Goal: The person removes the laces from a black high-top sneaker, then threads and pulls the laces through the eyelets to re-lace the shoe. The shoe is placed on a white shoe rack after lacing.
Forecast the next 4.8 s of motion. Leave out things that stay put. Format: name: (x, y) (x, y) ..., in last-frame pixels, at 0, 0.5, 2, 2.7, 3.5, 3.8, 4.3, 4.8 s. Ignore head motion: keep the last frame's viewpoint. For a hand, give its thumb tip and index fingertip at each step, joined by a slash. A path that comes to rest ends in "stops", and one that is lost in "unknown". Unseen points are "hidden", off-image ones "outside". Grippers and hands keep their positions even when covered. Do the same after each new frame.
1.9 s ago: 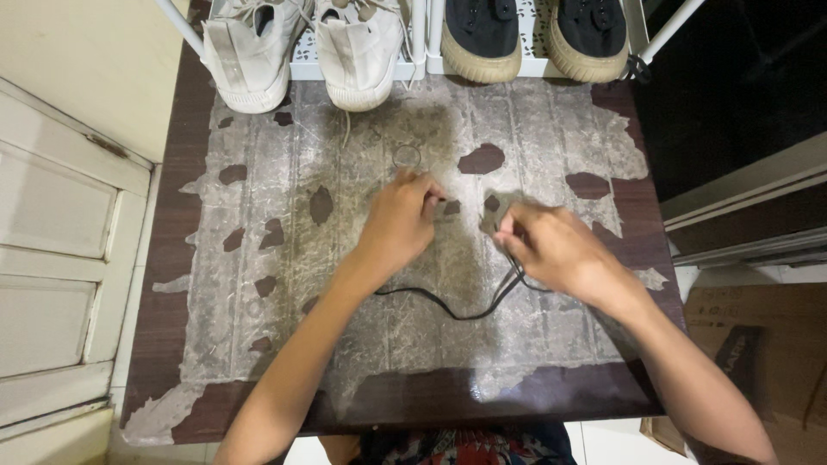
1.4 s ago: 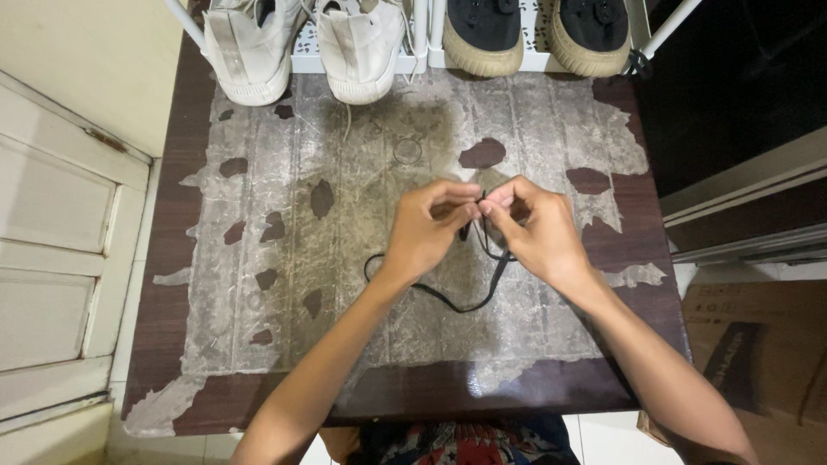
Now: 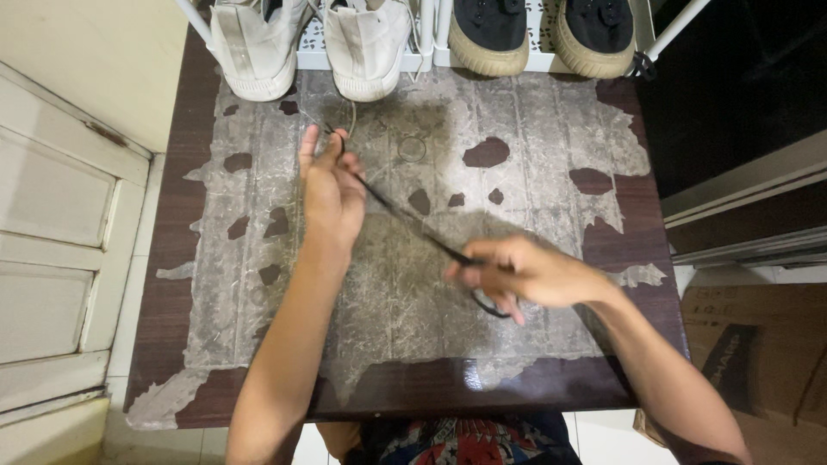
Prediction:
black shoelace: (420, 230) (445, 233) (474, 253) (477, 171) (520, 56) (533, 21) (538, 59) (542, 1)
left hand: (334, 135)/(315, 121) (385, 144)/(370, 126) (446, 184)/(442, 165) (462, 128)/(448, 108) outside (516, 46)/(521, 20) (511, 57)/(522, 26) (513, 60)/(522, 22)
right hand: (477, 278)/(455, 281) (481, 264)/(457, 243) (495, 198)/(481, 204) (473, 165)/(478, 173) outside (547, 10)/(546, 10) (549, 33)/(542, 12) (544, 50)/(555, 30)

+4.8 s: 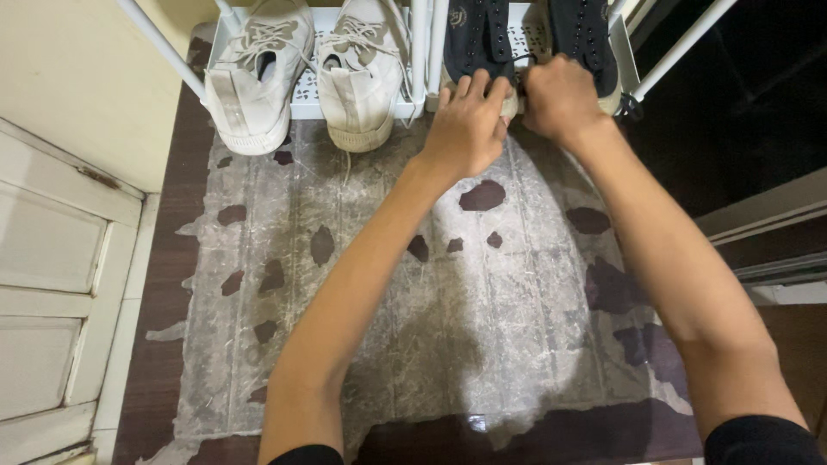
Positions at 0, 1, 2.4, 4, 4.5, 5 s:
black shoelace: (523, 65) hidden (534, 36) hidden hidden hidden
left hand: (499, 124)/(505, 90) (498, 124)/(507, 90) (451, 123)/(446, 108) outside outside (301, 90)/(197, 52)
right hand: (530, 109)/(539, 90) (530, 91)/(546, 66) (488, 107)/(507, 75) outside outside (320, 104)/outside

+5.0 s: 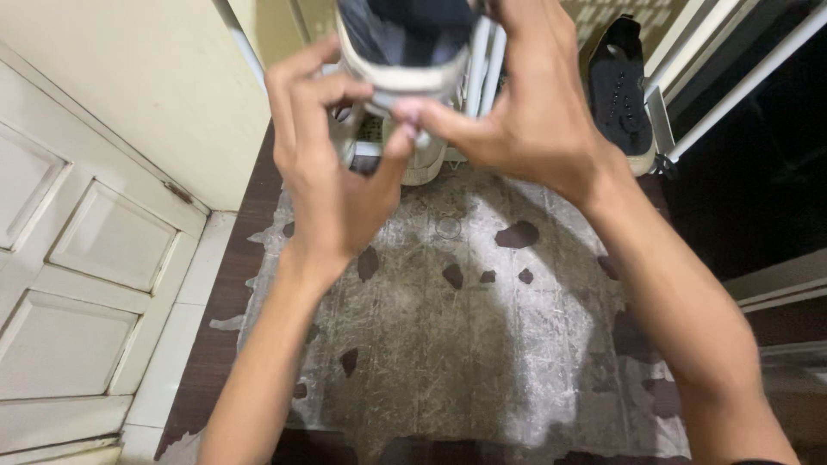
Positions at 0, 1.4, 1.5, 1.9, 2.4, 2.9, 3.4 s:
black sneaker with white sole: (407, 39) (495, 260) (495, 261) (498, 266) stops
left hand: (409, 114)/(354, 80) (504, 365)/(489, 287) (506, 364)/(492, 289) (493, 326)/(489, 290) (507, 306)/(497, 287) (499, 301)/(484, 287) (508, 301)/(497, 295)
right hand: (424, 125)/(458, 14) (513, 366)/(534, 321) (511, 365)/(534, 319) (517, 364)/(531, 311) (528, 296)/(537, 289) (542, 272)/(540, 253) (540, 264)/(542, 256)

